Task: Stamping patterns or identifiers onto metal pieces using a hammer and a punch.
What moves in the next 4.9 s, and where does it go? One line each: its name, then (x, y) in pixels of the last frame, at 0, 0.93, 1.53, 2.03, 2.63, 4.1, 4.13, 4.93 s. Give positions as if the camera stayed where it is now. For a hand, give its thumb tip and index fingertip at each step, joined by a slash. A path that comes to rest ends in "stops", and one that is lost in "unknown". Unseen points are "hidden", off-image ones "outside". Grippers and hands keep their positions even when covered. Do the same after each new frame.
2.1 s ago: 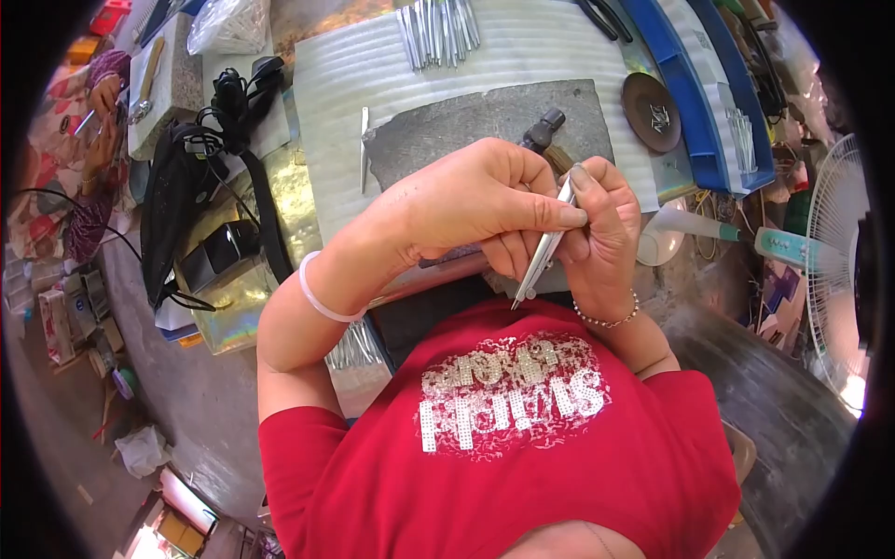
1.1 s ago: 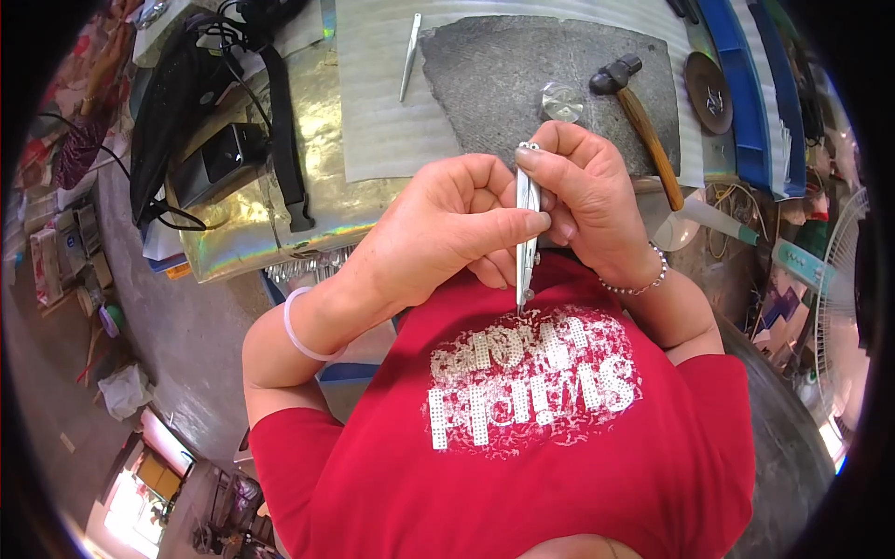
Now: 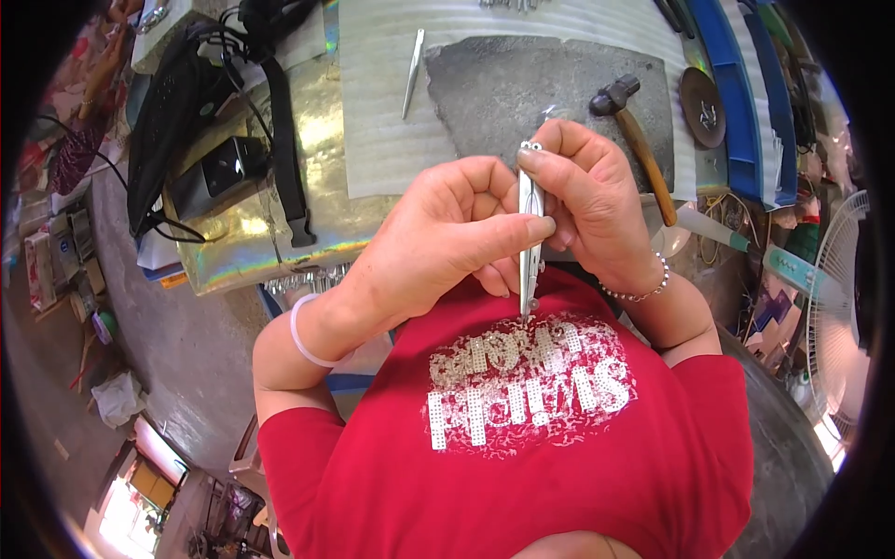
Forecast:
silver metal drawing compass: (530, 229) (568, 185) (564, 252) (566, 222) (508, 154) outside stops
left hand: (546, 221)/(529, 219) (557, 173)/(547, 168) (563, 267)/(561, 251) (566, 240)/(561, 229) (487, 160)/(486, 134) (463, 21)/outside (465, 25)/outside (394, 67)/(379, 57)
right hand: (535, 150)/(541, 172) (631, 200)/(621, 163) (582, 205)/(577, 213) (571, 178)/(571, 181) (587, 131)/(578, 124) (575, 217)/(569, 199) (574, 219)/(568, 201) (634, 162)/(641, 127)

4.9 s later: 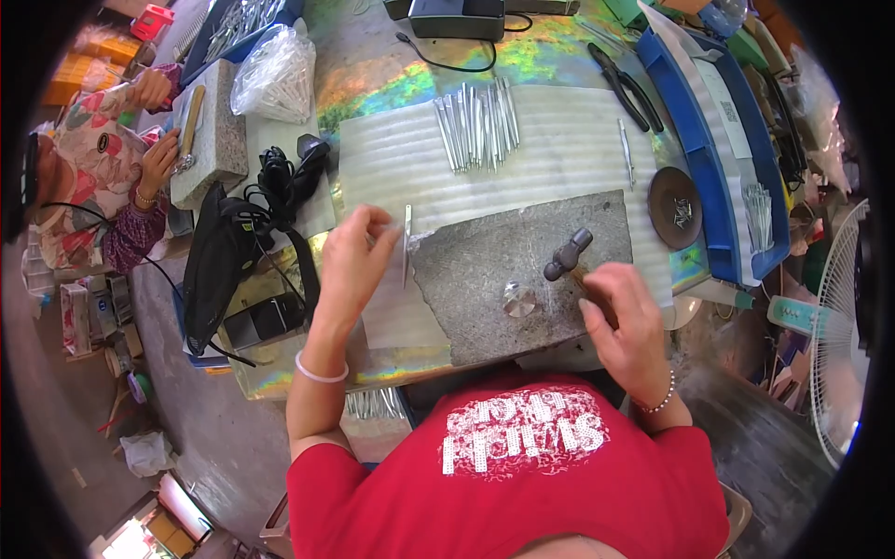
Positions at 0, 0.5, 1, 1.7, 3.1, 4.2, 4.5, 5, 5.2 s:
ball-peen hammer with wooden handle: (580, 277) (596, 279) (639, 300) (618, 301) (683, 293) (683, 185) (685, 189) (718, 214) (701, 246)
silver metal drawing compass: (406, 246) (411, 242) (408, 241) (426, 139) (385, 210) (459, 345) (452, 326) (444, 319) (458, 326)
left hand: (396, 233)/(383, 223) (402, 243)/(394, 240) (393, 253)/(384, 248) (453, 157)/(421, 164) (402, 208)/(411, 216) (467, 326)/(476, 307) (471, 336)/(475, 325) (478, 341)/(483, 322) (487, 349)/(492, 330)
right hand: (590, 310)/(595, 280) (605, 304)/(609, 266) (631, 307)/(637, 286) (608, 309)/(614, 290) (666, 286)/(664, 278) (685, 202)/(689, 199) (682, 201)/(689, 198) (701, 206)/(701, 201) (682, 249)/(680, 240)

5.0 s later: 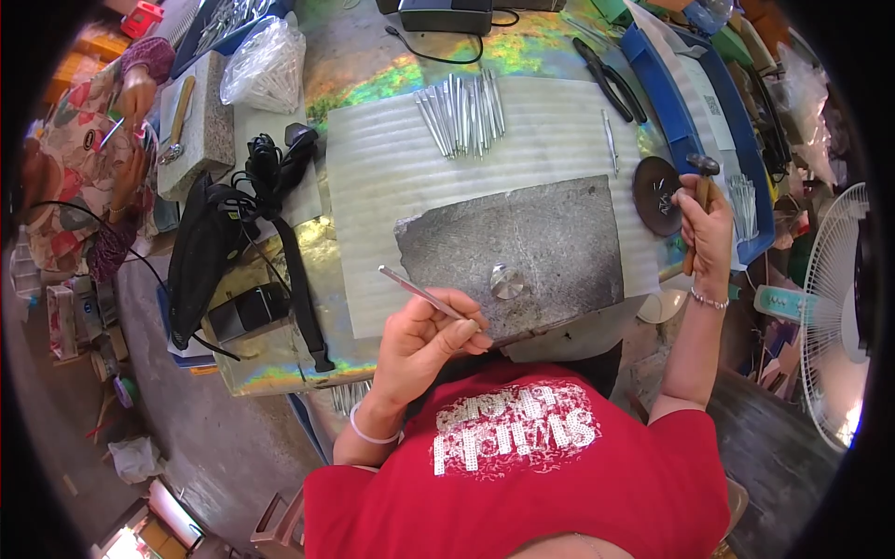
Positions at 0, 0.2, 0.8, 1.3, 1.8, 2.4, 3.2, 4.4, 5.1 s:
ball-peen hammer with wooden handle: (701, 198) (685, 226) (561, 316) (557, 327) (559, 334) (668, 193) (505, 321) (477, 335) (518, 313)
silver metal drawing compass: (431, 299) (444, 306) (465, 307) (471, 312) (450, 327) (417, 321) (456, 355) (436, 340) (458, 353)
left hand: (466, 325)/(470, 305) (475, 332)/(479, 313) (465, 312)/(484, 310) (467, 310)/(488, 310) (468, 331)/(486, 326) (426, 320)/(439, 314) (435, 365)/(443, 347) (428, 351)/(432, 353) (437, 376)/(441, 370)
right hand: (684, 191)/(683, 186) (667, 230)/(664, 222) (517, 337)/(514, 336) (506, 335)/(517, 323) (511, 346)/(526, 333) (660, 193)/(663, 190) (483, 342)/(490, 339) (492, 352)/(472, 317) (494, 339)/(488, 307)

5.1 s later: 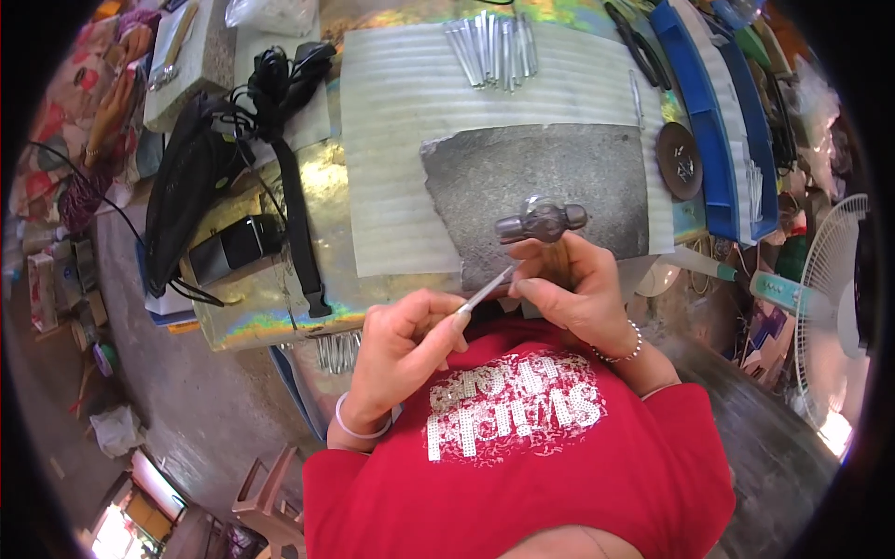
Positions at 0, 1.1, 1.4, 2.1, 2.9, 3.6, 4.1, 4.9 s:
ball-peen hammer with wooden handle: (552, 252) (610, 262) (607, 263) (700, 172) (688, 141) (602, 248) (597, 250) (617, 216)
silver metal drawing compass: (482, 293) (542, 262) (546, 259) (453, 229) (440, 220) (509, 228) (493, 244) (486, 212)
left hand: (458, 319)/(462, 314) (521, 257)/(533, 240) (508, 240)/(538, 236) (468, 226)/(473, 216) (482, 232)/(484, 221) (522, 248)/(532, 238) (538, 267)/(537, 249) (524, 219)/(527, 215)
right hand: (525, 279)/(519, 243) (596, 271)/(589, 271) (591, 271)/(584, 271) (696, 173)/(696, 170) (682, 155)/(687, 153) (580, 278)/(576, 260) (575, 279)/(573, 259) (615, 241)/(606, 199)

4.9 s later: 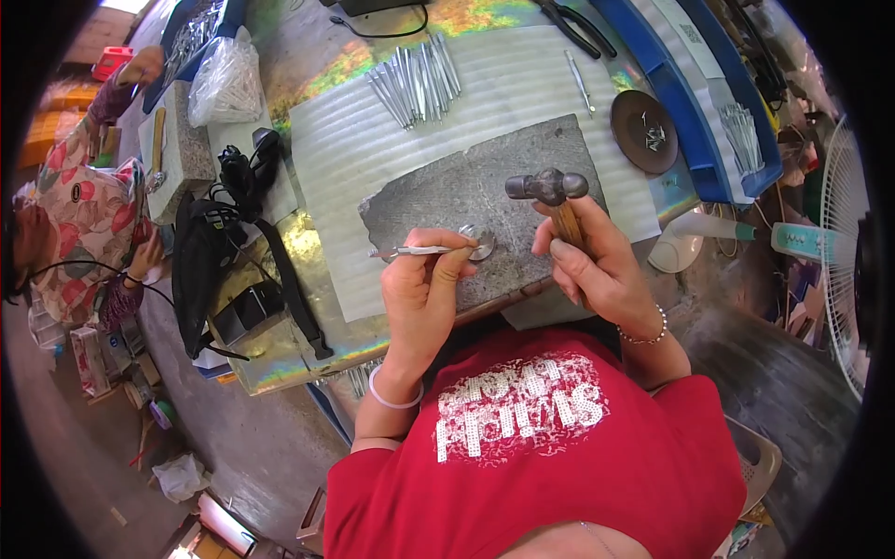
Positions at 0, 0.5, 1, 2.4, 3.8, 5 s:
ball-peen hammer with wooden handle: (564, 219) (569, 233) (559, 255) (563, 319) (529, 196) (529, 196)
silver metal drawing compass: (422, 252) (430, 253) (488, 276) (498, 253) (369, 240) (482, 301)
left hand: (461, 249)/(464, 245) (464, 249)/(466, 246) (471, 269)/(485, 249) (490, 254)/(491, 254) (404, 253)/(404, 221) (477, 308)/(477, 281)
right hand: (559, 249)/(543, 206) (561, 262)/(549, 214) (549, 284)/(541, 232) (618, 340)/(588, 295) (586, 170)/(582, 134) (491, 300)/(490, 283)

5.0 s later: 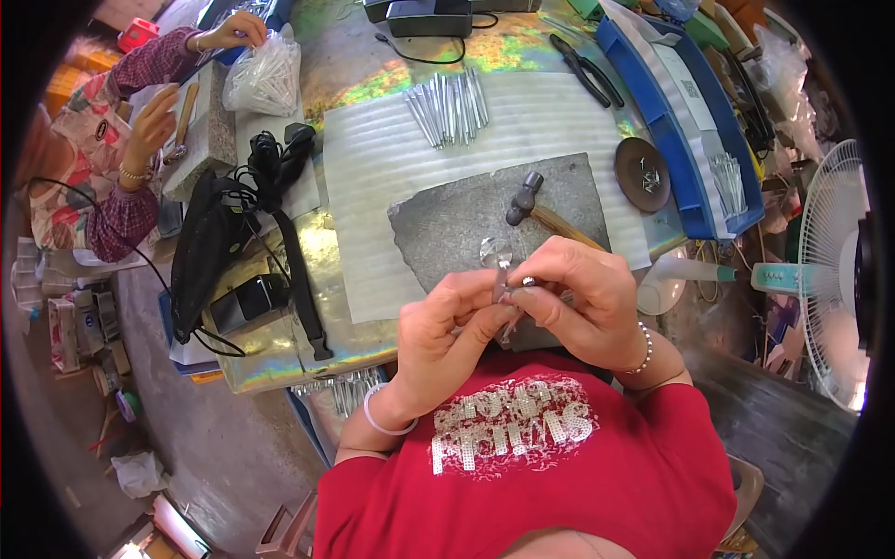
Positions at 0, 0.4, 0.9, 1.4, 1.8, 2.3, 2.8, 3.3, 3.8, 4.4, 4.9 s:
silver metal drawing compass: (509, 296) (522, 295) (509, 324) (513, 316) (524, 342) (529, 350) (515, 334) (520, 300) (515, 285) (435, 264) (436, 245)
left hand: (501, 306)/(503, 281) (504, 319)/(503, 306) (515, 313)/(501, 318) (525, 291)/(514, 301) (546, 328)/(521, 331) (554, 326)/(530, 337) (538, 331)/(517, 324) (537, 285)/(513, 294) (530, 266)/(519, 273) (457, 278)/(438, 258) (473, 260)/(468, 254)
right hand: (520, 293)/(520, 278) (517, 302)/(521, 290) (511, 281)/(526, 285) (521, 250)/(528, 265) (545, 278)/(552, 289) (549, 280)/(556, 301) (532, 275)/(541, 287) (532, 241)/(538, 256) (521, 222)/(527, 238) (574, 72)/(582, 78) (581, 246)/(580, 203)

